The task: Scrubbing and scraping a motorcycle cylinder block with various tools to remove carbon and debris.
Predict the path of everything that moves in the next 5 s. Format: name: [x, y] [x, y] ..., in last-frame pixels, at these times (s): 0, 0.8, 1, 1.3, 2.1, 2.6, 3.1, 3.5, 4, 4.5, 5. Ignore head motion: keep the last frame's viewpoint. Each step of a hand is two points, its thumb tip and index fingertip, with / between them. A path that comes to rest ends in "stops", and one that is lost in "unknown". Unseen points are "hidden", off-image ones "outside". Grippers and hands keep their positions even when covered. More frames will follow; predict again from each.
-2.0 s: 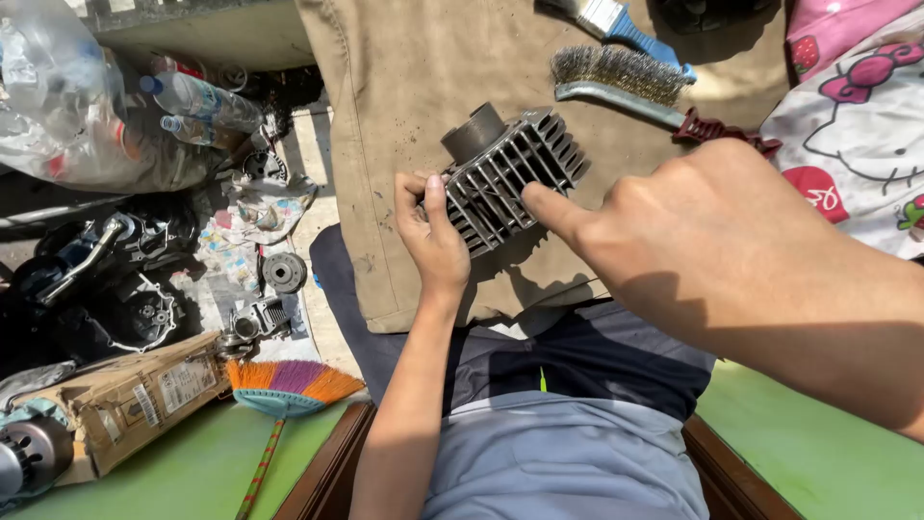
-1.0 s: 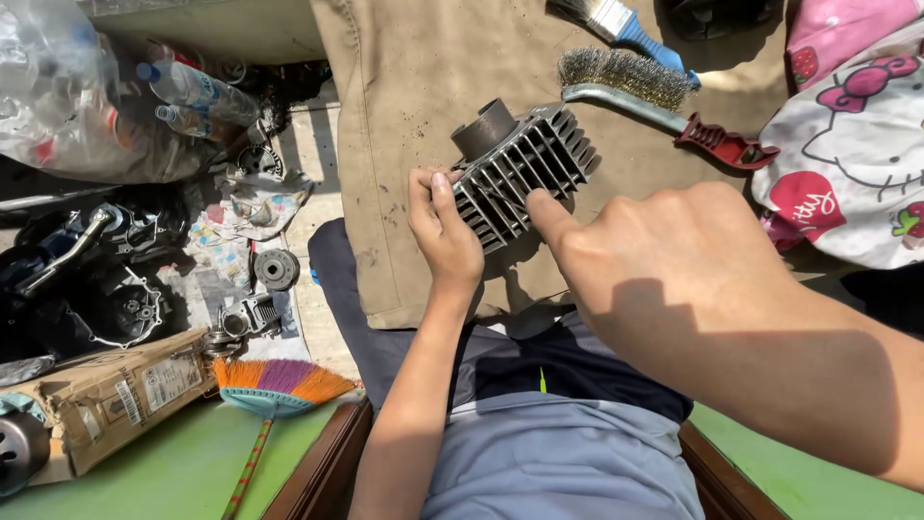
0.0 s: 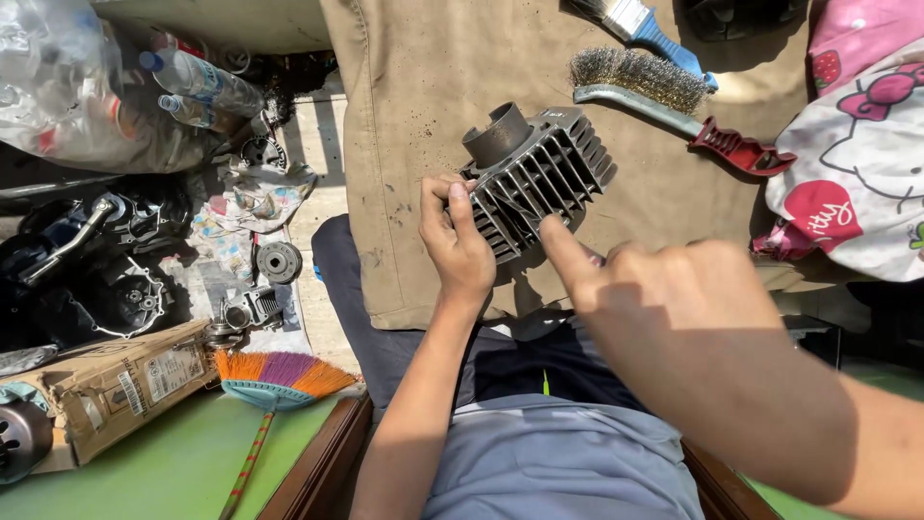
finned metal cylinder block: [533, 178] [529, 177] [529, 174] [520, 185] [516, 195] [530, 191] [529, 184] [522, 185] stops
knife with pink-red handle: [525, 215] [537, 223] [560, 240] [621, 207] [637, 252] [605, 247] [557, 200] [578, 183] [569, 204] [570, 197] [573, 234]
left hand: [458, 189]/[465, 201] [452, 179]/[464, 189] [453, 178]/[463, 192] [450, 178]/[449, 195] [455, 193]/[443, 205] [476, 189]/[463, 201] [476, 185]/[465, 200] [468, 177]/[458, 194] [469, 185]/[459, 199] stops
right hand: [609, 288]/[566, 208] [612, 300]/[564, 217] [611, 262]/[555, 195] [679, 240]/[666, 167] [684, 294]/[679, 243] [652, 291]/[635, 240] [623, 249]/[609, 205] [678, 235]/[620, 178] [669, 262]/[617, 192] [659, 234]/[646, 192] [609, 245]/[581, 186]

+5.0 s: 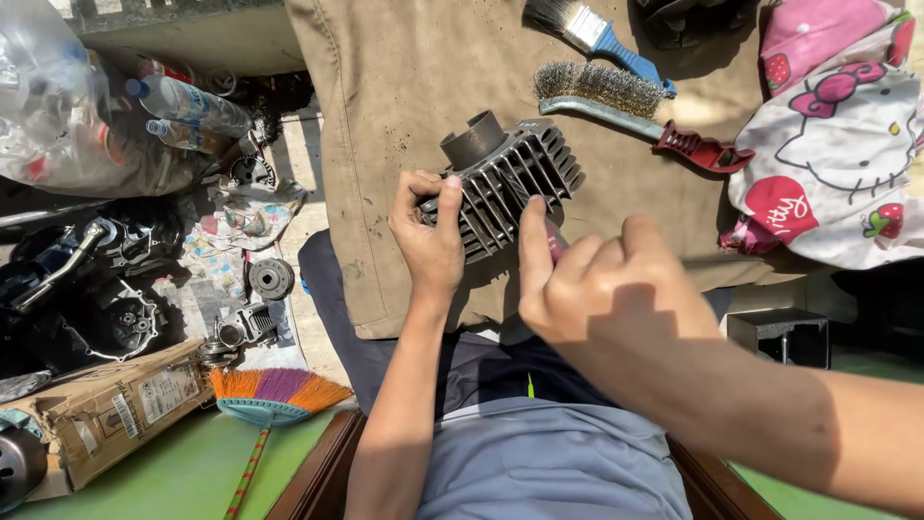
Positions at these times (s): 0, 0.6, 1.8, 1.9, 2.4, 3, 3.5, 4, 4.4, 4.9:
finned metal cylinder block: [504, 185] [511, 179] [502, 183] [502, 186] [502, 181] [499, 182] [508, 179] [493, 181] [487, 167] [480, 161]
knife with pink-red handle: [547, 225] [560, 192] [647, 158] [642, 160] [645, 194] [630, 244] [574, 289] [547, 264] [502, 234] [531, 225]
left hand: [456, 179]/[447, 198] [454, 176]/[445, 191] [443, 175]/[433, 197] [443, 179]/[433, 199] [441, 177]/[433, 198] [439, 178]/[429, 202] [447, 189]/[438, 204] [433, 180]/[428, 201] [422, 164]/[418, 183] [413, 168]/[422, 173]
right hand: [583, 235]/[552, 178] [646, 233]/[600, 173] [657, 208]/[670, 172] [652, 209]/[663, 174] [661, 234]/[671, 208] [644, 288]/[671, 268] [615, 339]/[610, 310] [588, 307]/[569, 262] [562, 317]/[519, 236] [576, 282]/[560, 241]

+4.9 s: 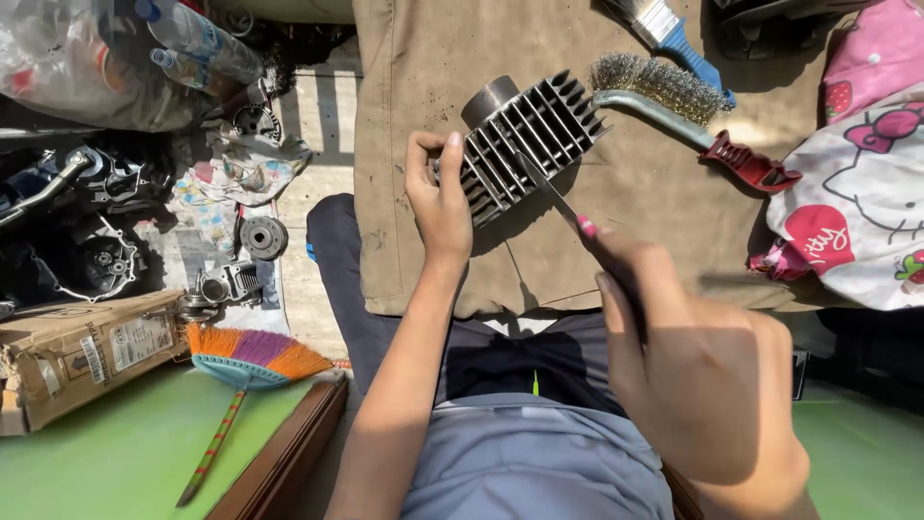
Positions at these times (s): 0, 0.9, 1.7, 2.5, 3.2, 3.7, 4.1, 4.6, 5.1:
finned metal cylinder block: [521, 146] [520, 143] [518, 146] [510, 152] [522, 161] [512, 151] [479, 150] [487, 146] [520, 149]
knife with pink-red handle: [575, 218] [557, 204] [560, 206] [579, 216] [651, 189] [649, 175] stops
wire brush with red handle: [689, 130] [689, 130] [689, 130] [689, 130] [689, 130] [684, 125] [689, 136] [699, 110] [611, 204]
left hand: [452, 143]/[457, 150] [455, 188]/[460, 137] [449, 189]/[455, 137] [440, 197]/[444, 148] [455, 190]/[465, 149] [458, 191]/[454, 151] [413, 183]/[411, 149] [426, 194]/[425, 145] [477, 158]/[476, 124]
right hand: [622, 281]/[613, 236] [616, 249]/[603, 212] [602, 255]/[593, 218] [614, 262]/[601, 216] [673, 227]/[675, 209] [708, 173]/[744, 125] [720, 181]/[742, 154] [720, 194]/[748, 153] [689, 307]/[672, 220]

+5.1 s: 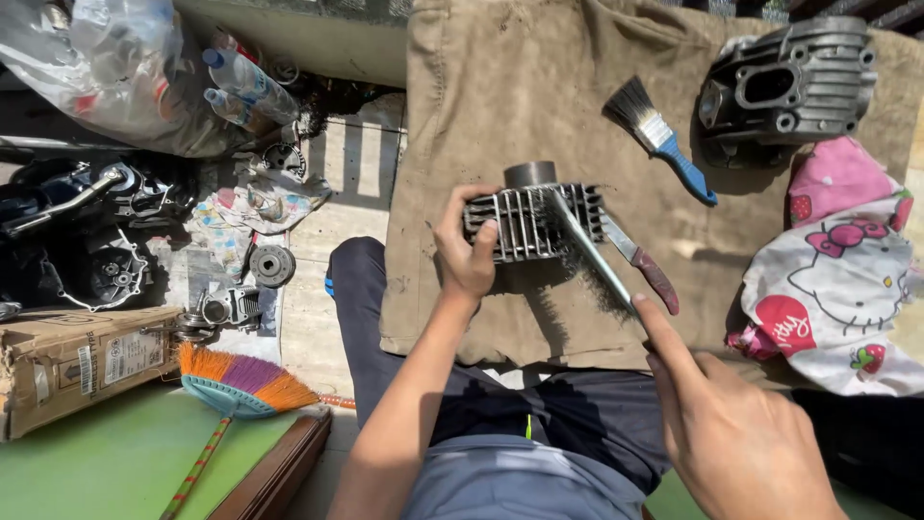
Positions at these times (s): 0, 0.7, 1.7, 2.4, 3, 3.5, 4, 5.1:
finned metal cylinder block: [531, 218] [536, 217] [538, 212] [541, 206] [504, 221] [538, 208] [524, 210] [545, 206]
wire brush with red handle: [606, 274] [575, 168] [568, 276] [582, 275] [493, 148] [577, 279] [588, 195] [626, 265]
left hand: [496, 223]/[494, 192] [492, 233]/[494, 194] [484, 237]/[486, 196] [486, 227]/[482, 190] [487, 230]/[480, 202] [486, 233]/[479, 193] [486, 225]/[488, 180] [511, 210]/[517, 184]
right hand: [667, 369]/[656, 293] [599, 263]/[606, 195] [619, 392]/[606, 322] [626, 390]/[623, 317] [521, 210]/[514, 168] [608, 382]/[609, 321] [619, 269]/[619, 220] [638, 350]/[640, 286]

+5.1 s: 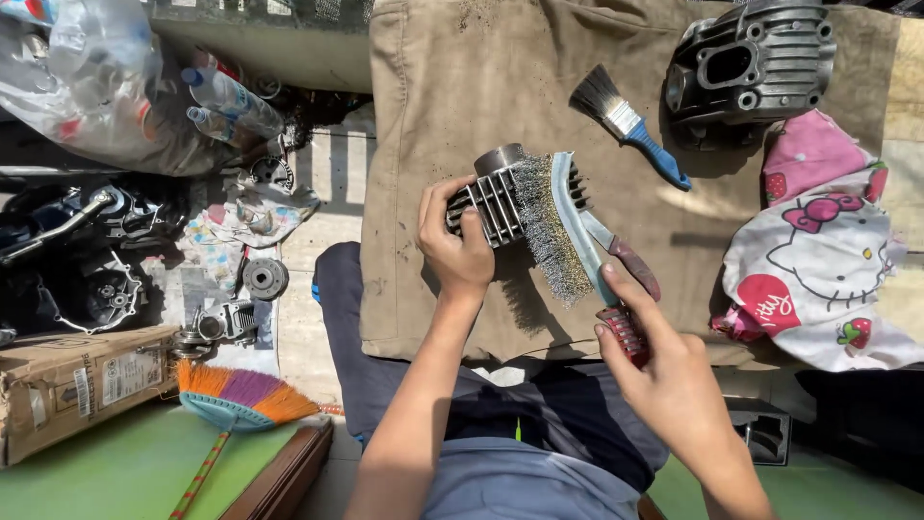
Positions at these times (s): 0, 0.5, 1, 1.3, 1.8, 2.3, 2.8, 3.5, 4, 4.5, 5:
finned metal cylinder block: [505, 201] [507, 198] [501, 196] [489, 203] [502, 199] [491, 201] [491, 213] [507, 202] [502, 198] [485, 209] [503, 197]
wire brush with red handle: [580, 251] [548, 141] [548, 198] [548, 161] [551, 262] [574, 173] [502, 143] [539, 213] [534, 208] [481, 130] [534, 259]
left hand: [473, 206]/[477, 182] [471, 204]/[476, 177] [477, 199]/[477, 174] [463, 203]/[471, 178] [438, 226]/[458, 181] [439, 219]/[460, 177] [442, 225]/[464, 182] [452, 227]/[468, 184] [445, 219]/[462, 179] [442, 219]/[462, 177] [439, 225]/[462, 185]
right hand: [603, 336]/[601, 272] [573, 220]/[568, 151] [578, 284]/[572, 212] [608, 240]/[613, 176] [591, 350]/[586, 284] [612, 237]/[597, 193] [533, 195]/[524, 150] [577, 294]/[569, 235] [583, 284]/[565, 235] [514, 189]/[504, 150] [571, 335]/[562, 280]

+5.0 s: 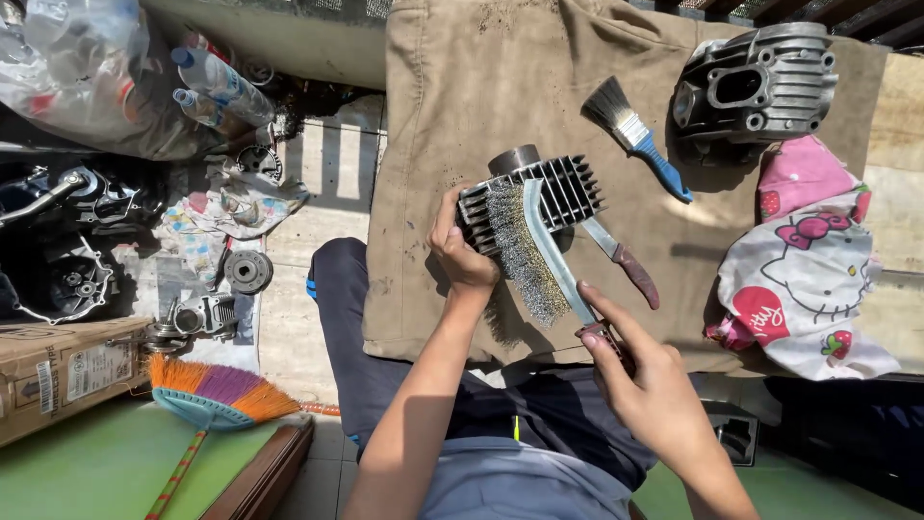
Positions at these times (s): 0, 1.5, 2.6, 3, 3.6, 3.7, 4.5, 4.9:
finned metal cylinder block: [525, 201] [505, 200] [518, 203] [505, 205] [535, 199] [536, 200] [520, 210] [510, 209]
wire brush with red handle: [554, 266] [601, 202] [577, 244] [520, 124] [545, 220] [547, 221] [654, 221] [564, 120]
left hand: [460, 226]/[481, 185] [460, 216]/[460, 177] [464, 222]/[476, 183] [462, 216]/[476, 177] [467, 218]/[480, 176] [467, 218]/[481, 180] [464, 229]/[474, 188] [453, 229]/[462, 187]
right hand: [591, 345]/[582, 288] [645, 269]/[628, 226] [608, 326]/[607, 268] [551, 184]/[547, 137] [564, 304]/[572, 240] [563, 299]/[568, 237] [655, 309]/[668, 246] [588, 180]/[577, 145]

